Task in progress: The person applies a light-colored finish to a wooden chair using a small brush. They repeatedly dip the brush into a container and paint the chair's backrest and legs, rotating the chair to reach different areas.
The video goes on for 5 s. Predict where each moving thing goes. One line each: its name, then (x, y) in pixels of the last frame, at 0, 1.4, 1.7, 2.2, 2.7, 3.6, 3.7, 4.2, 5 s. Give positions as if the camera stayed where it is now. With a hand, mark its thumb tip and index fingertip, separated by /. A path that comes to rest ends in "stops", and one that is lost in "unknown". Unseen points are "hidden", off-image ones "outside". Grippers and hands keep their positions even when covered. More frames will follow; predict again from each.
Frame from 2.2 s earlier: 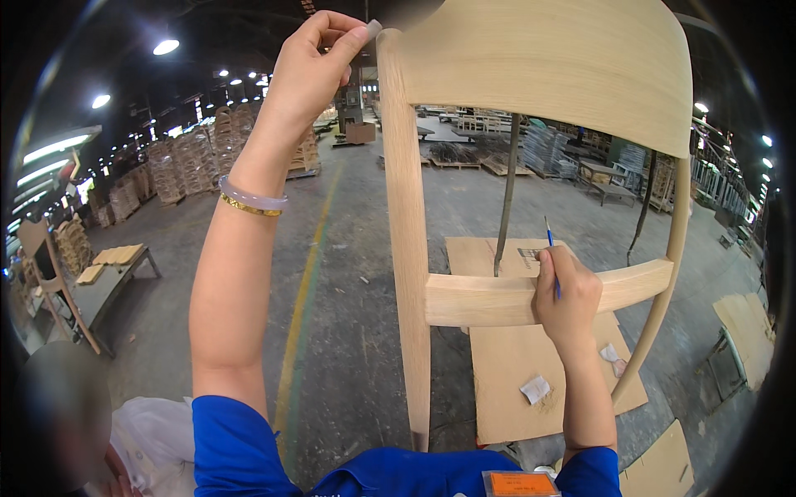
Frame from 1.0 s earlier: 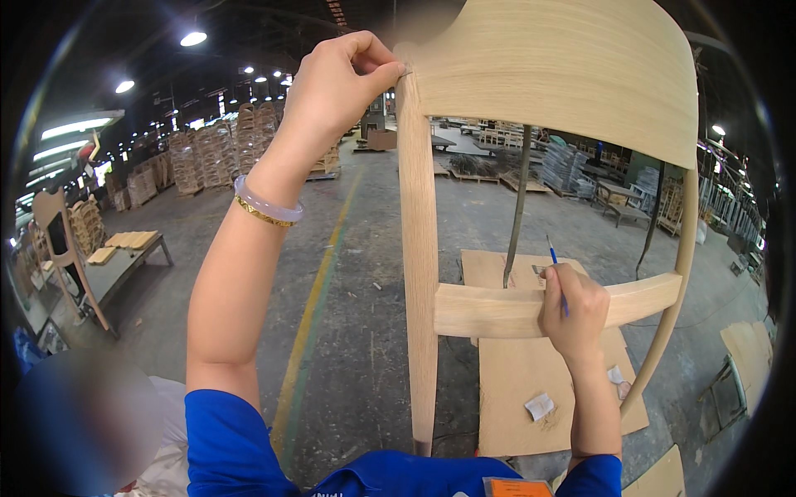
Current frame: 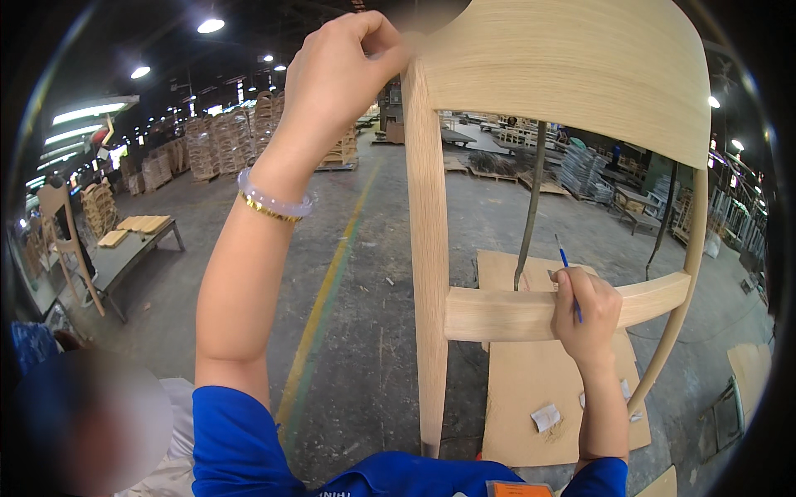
light wooden chair back frame: (572, 75) (565, 71) (564, 69) (567, 70) (568, 73) (535, 60) (530, 61) (487, 51) (473, 49)
small blue paintbrush: (567, 273) (565, 278) (565, 277) (567, 282) (566, 281) (651, 330) (664, 328) (690, 209) (658, 135)
small folded piece of sandpaper: hidden hidden (390, 70) (359, 93) (324, 122) (307, 263) (330, 272) (547, 272) (548, 292)
left hand: (404, 49)/(389, 49) (389, 50)/(373, 52) (382, 69)/(368, 74) (384, 54)/(363, 57) (380, 127)/(339, 123) (359, 227)/(331, 218) (365, 237)/(338, 229) (554, 258)/(547, 247) (554, 271)/(539, 264)
right hand: (562, 273)/(563, 282) (560, 277)/(559, 286) (561, 277)/(561, 287) (563, 280)/(561, 289) (559, 277)/(560, 288) (647, 348)/(643, 312) (668, 357)/(663, 318) (694, 210)/(692, 193) (654, 128)/(648, 121)

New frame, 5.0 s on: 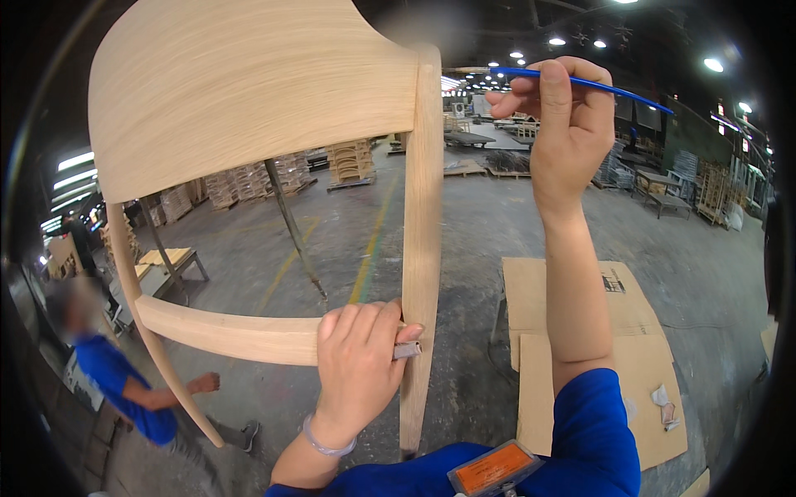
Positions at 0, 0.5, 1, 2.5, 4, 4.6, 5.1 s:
light wooden chair back frame: (243, 97) (250, 96) (242, 104) (236, 91) (310, 344) (291, 364) (298, 359)
small blue paintbrush: (566, 80) (550, 67) (543, 55) (578, 195) (629, 496) outside outside
small folded piece of sandpaper: (407, 350) (398, 365) (391, 369) (323, 339) hidden hidden hidden
left hand: (417, 323)/(398, 314) (413, 338)/(395, 325) (409, 340)/(390, 325) (333, 315)/(320, 306) (274, 249)/(270, 252) (243, 250)/(241, 247) (254, 241)/(250, 244)
right hand: (547, 69)/(542, 62) (549, 57)/(541, 51) (541, 45)/(533, 39) (578, 198)/(572, 193) outside outside outside

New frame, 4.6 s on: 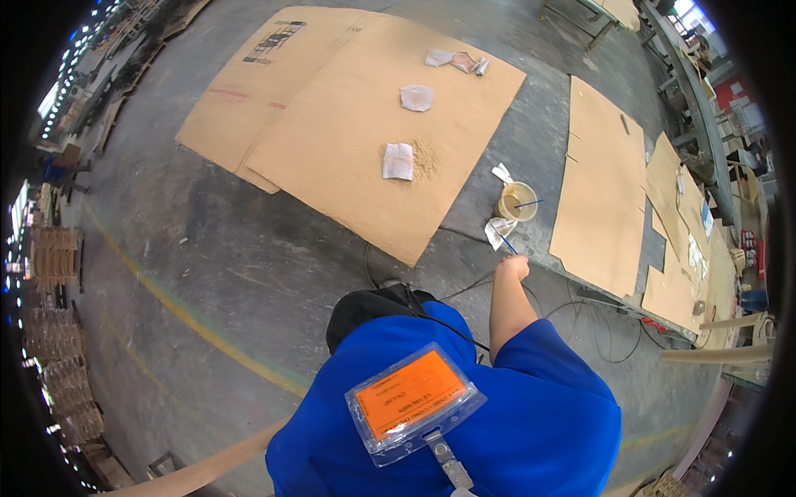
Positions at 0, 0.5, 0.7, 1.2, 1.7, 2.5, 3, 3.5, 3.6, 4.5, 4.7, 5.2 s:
light wooden chair back frame: (199, 472) (193, 464) outside hidden hidden hidden hidden hidden hidden hidden hidden hidden
small blue paintbrush: (511, 247) (508, 243) (420, 196) hidden hidden hidden hidden hidden hidden hidden hidden hidden
right hand: (524, 257)/(512, 254) (523, 248)/(517, 248) (441, 194)/(431, 194) unknown

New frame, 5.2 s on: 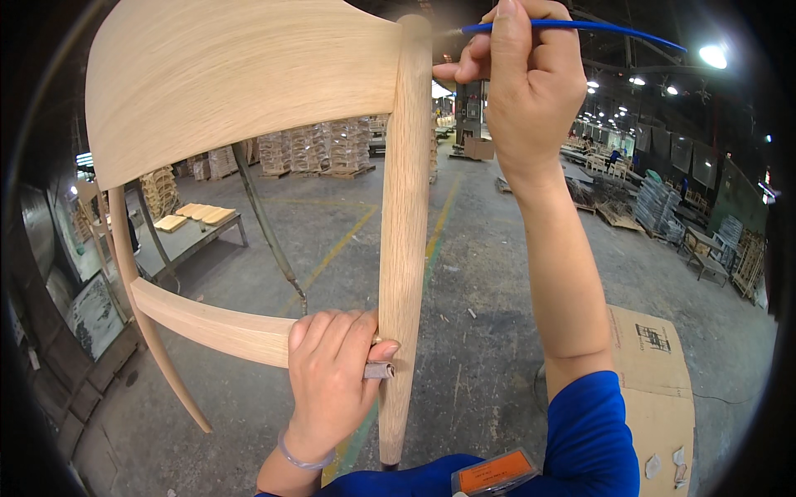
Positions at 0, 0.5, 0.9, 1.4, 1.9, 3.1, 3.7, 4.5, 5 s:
light wooden chair back frame: (231, 77) (226, 79) (218, 82) (215, 83) (211, 84) (190, 93) (195, 91) (204, 99) (202, 103)
small blue paintbrush: (552, 24) (537, 16) (521, 8) (504, 5) outside outside (427, 8) (399, 30) (392, 33)
small folded piece of sandpaper: (379, 370) (371, 365) (364, 361) (358, 354) (352, 348) (327, 332) (331, 311) (333, 287) (329, 287)
left hand: (399, 339)/(376, 319) (389, 334)/(368, 317) (379, 329)/(359, 315) (373, 321)/(355, 308) (370, 317)/(349, 301) (333, 306)/(322, 294) (336, 285)/(325, 279) (337, 264)/(325, 260) (333, 263)/(321, 258)
right hand: (501, 7)/(492, 18) (487, 2)/(476, 14) outside/(463, 8) outside/(443, 4) outside/(427, 6) outside/(382, 11) outside/(390, 18) (369, 28)/(364, 38) (363, 33)/(357, 42)

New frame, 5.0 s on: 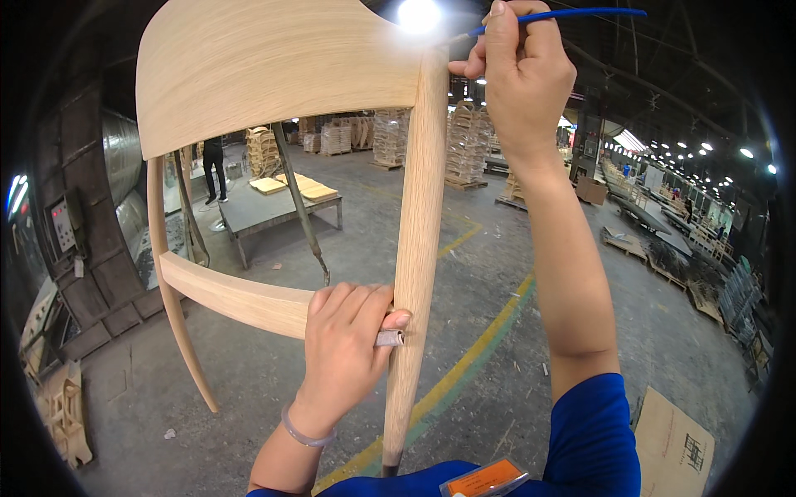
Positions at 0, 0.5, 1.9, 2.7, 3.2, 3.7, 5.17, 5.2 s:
light wooden chair back frame: (271, 68) (278, 71) (277, 78) (284, 83) (284, 81) (285, 84) (291, 89) (293, 91)
small blue paintbrush: (537, 16) (556, 24) (532, 58) (537, 94) (540, 96) (538, 98) (539, 107) (541, 108)
right hand: (497, 8)/(488, 20) (509, 14)/(502, 25) (500, 46)/(486, 49) (507, 77)/(498, 76) (505, 76)/(497, 76) (507, 84)/(495, 78) (503, 88)/(496, 82) (502, 89)/(495, 84)

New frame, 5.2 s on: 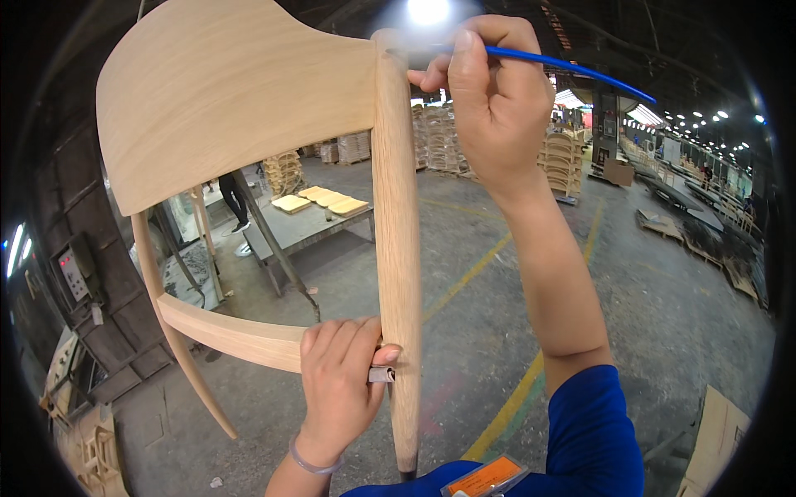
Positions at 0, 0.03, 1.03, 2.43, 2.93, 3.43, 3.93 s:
light wooden chair back frame: (229, 106) (230, 107) (229, 100) (196, 122) (190, 123) (183, 132) (194, 125)
small blue paintbrush: (522, 55) (525, 56) (508, 42) (409, 34) (417, 86) (300, 278) (328, 134)
small folded piece of sandpaper: (382, 374) (382, 375) (380, 360) (317, 343) (303, 308) (257, 263) (295, 126)
left hand: (390, 342)/(382, 323) (391, 344)/(383, 325) (384, 331)/(377, 313) (329, 321)/(320, 306) (315, 294)/(310, 277) (247, 238)/(276, 206) (296, 210)/(302, 206)
right hand: (464, 38)/(456, 35) (463, 40)/(456, 37) (447, 27)/(439, 36) (310, 63)/(350, 26) (373, 59)/(386, 54) (295, 287)/(290, 262) (320, 146)/(309, 125)

